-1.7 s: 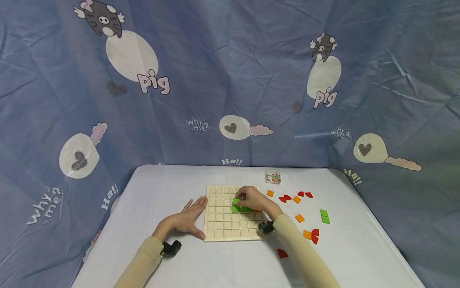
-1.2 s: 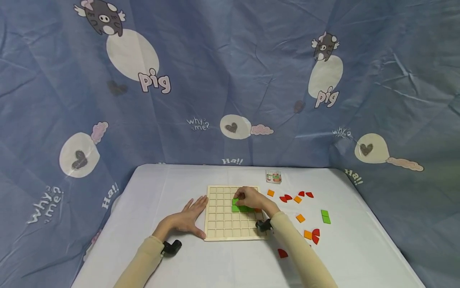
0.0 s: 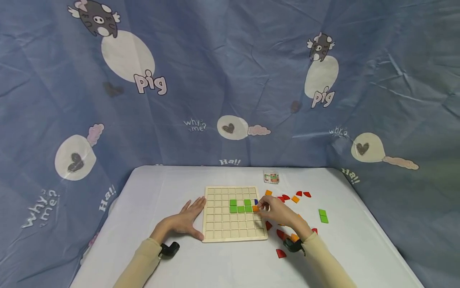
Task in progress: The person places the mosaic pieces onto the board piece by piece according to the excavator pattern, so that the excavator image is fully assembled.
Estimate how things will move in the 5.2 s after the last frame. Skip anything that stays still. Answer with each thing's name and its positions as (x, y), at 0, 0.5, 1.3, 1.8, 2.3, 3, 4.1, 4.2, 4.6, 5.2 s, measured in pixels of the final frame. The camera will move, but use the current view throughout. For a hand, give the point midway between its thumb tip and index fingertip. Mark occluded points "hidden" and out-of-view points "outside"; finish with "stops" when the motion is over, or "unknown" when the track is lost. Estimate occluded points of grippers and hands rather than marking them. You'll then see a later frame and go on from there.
red quarter-circle tile: (281, 254) (281, 254) (276, 246) (277, 246) (265, 223) (242, 200) stops
right hand: (254, 211) (274, 242) (270, 249) (271, 247) (260, 224) (238, 202) (235, 204) (234, 203) (229, 202) (232, 198)

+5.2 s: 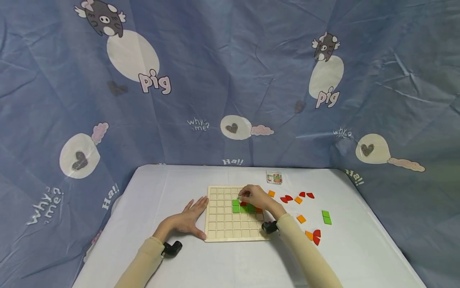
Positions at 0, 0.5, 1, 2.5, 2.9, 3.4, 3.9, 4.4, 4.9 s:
red quarter-circle tile: (310, 195) (310, 195) (310, 195) (311, 196) (312, 200) (311, 199) (295, 197) (253, 210) (238, 217)
right hand: (234, 198) (244, 202) (248, 202) (305, 198) (307, 196) (306, 201) (289, 198) (249, 211) (232, 218)

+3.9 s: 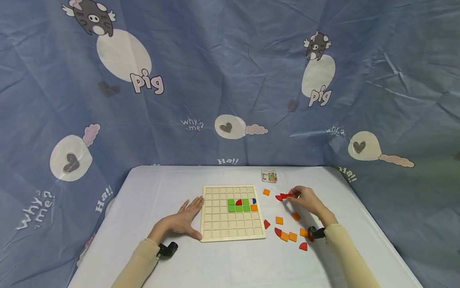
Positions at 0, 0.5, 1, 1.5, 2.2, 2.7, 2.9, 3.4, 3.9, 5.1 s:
red quarter-circle tile: (290, 195) (248, 209) (233, 216) stops
right hand: (284, 196) (245, 210) (228, 217) (226, 217) (229, 217) (269, 206) (293, 204) (316, 211) (316, 212) (288, 217)

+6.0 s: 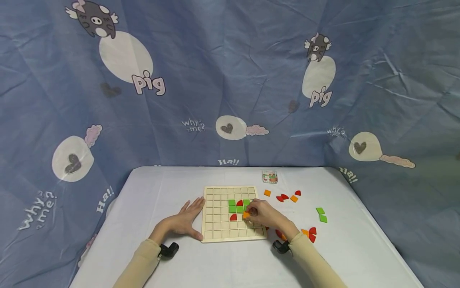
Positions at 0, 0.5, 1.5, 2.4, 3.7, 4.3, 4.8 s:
orange square tile: (267, 193) (267, 193) (268, 192) (267, 193) (248, 215) stops
right hand: (241, 216) (235, 217) (262, 193) (263, 194) (244, 217) (247, 214) (263, 225)

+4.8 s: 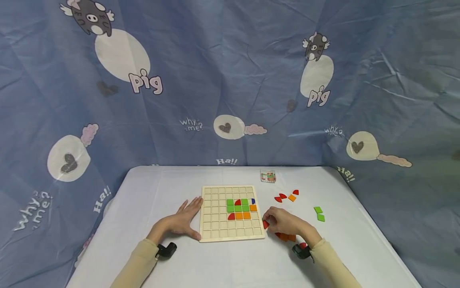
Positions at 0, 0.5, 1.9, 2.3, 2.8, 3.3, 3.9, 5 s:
red quarter-circle tile: (266, 225) (268, 220) (257, 212) (254, 214) stops
red quarter-circle tile: (278, 199) (278, 199) (278, 199) (278, 199) (278, 199) (278, 199) (276, 199) (270, 207)
right hand: (261, 224) (264, 222) (251, 215) (248, 216) (248, 216) (269, 200) (272, 201) (264, 209)

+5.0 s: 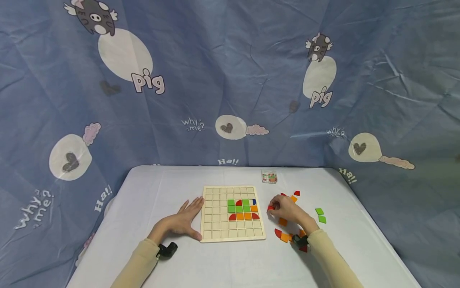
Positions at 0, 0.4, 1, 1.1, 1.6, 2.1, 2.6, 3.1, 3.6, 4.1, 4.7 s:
red quarter-circle tile: (271, 208) (257, 221) stops
orange square tile: (294, 198) (294, 198) (294, 198) (294, 198) (294, 198) (294, 198) (294, 198) (294, 199) (293, 199) (290, 202) (259, 213)
right hand: (265, 210) (252, 223) (251, 223) (252, 223) (249, 225) (250, 224) (252, 223) (282, 202) (289, 201) (286, 204) (257, 215)

